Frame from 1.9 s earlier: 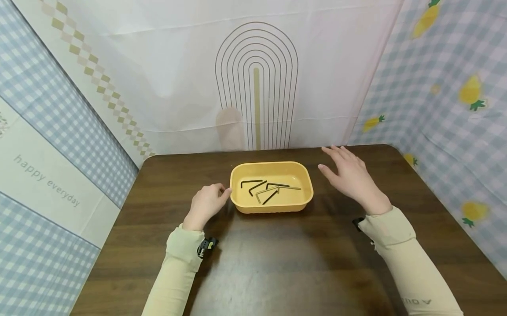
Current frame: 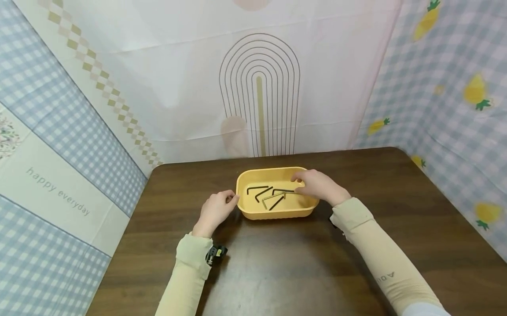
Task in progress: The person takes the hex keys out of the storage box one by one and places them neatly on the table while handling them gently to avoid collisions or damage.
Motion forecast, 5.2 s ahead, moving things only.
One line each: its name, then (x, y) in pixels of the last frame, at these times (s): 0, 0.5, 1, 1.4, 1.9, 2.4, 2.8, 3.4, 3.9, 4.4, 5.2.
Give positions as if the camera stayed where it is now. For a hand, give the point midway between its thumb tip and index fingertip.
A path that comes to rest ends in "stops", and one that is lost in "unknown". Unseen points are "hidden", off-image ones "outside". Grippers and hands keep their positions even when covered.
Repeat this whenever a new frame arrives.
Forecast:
right hand: (295, 185) (294, 190) (291, 193) (291, 193) (292, 194) (293, 197) (293, 200) (293, 202) (293, 202) (291, 196) (284, 185)

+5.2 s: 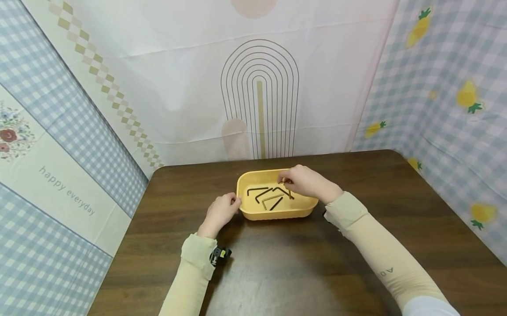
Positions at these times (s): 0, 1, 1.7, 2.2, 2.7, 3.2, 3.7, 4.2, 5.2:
silver hex key: (288, 189) (274, 206) (276, 235) (272, 244) (274, 247) stops
right hand: (283, 184) (269, 200) (266, 227) (266, 235) (268, 238) stops

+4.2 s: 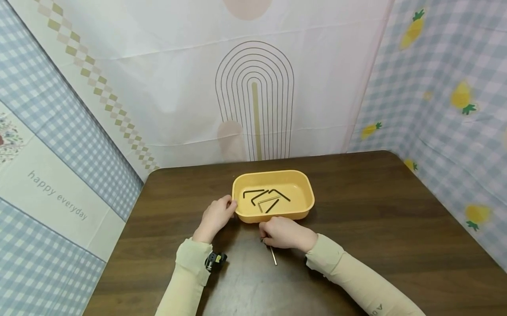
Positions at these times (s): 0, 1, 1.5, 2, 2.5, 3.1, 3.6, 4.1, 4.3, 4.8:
right hand: (267, 239) (267, 238) (268, 238) (267, 238) (265, 230) (267, 208) (268, 189) (273, 185) (275, 184) (278, 179)

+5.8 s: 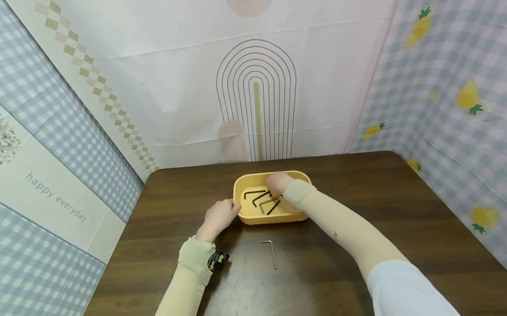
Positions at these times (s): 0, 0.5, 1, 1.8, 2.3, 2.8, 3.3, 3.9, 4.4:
black hex key: (281, 195) (282, 195) (283, 196) (287, 197) (286, 194) (288, 188) (290, 185) (301, 194) (304, 212)
right hand: (276, 190) (275, 193) (278, 192) (279, 192) (278, 188) (277, 183) (284, 179) (298, 187) (303, 203)

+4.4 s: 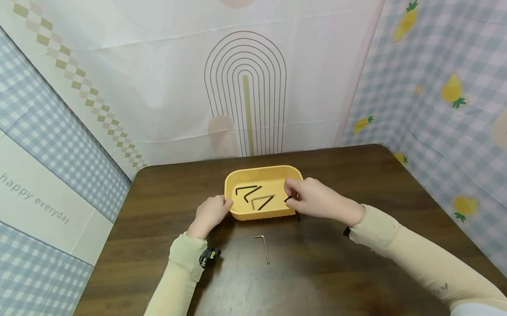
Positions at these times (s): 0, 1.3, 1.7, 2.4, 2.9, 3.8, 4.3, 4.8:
black hex key: (295, 207) (290, 241) stops
right hand: (294, 198) (286, 230) stops

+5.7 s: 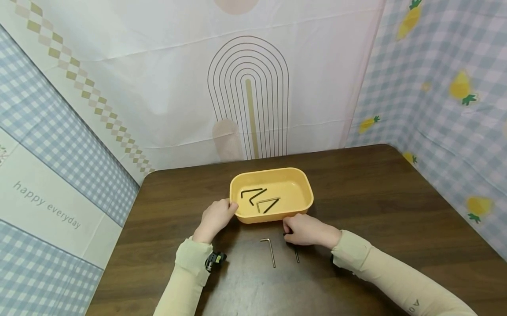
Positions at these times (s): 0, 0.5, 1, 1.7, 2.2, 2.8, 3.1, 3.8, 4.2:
right hand: (289, 234) (289, 234) (291, 231) (293, 199) (279, 189) (268, 186) (266, 188) (266, 206) (267, 210)

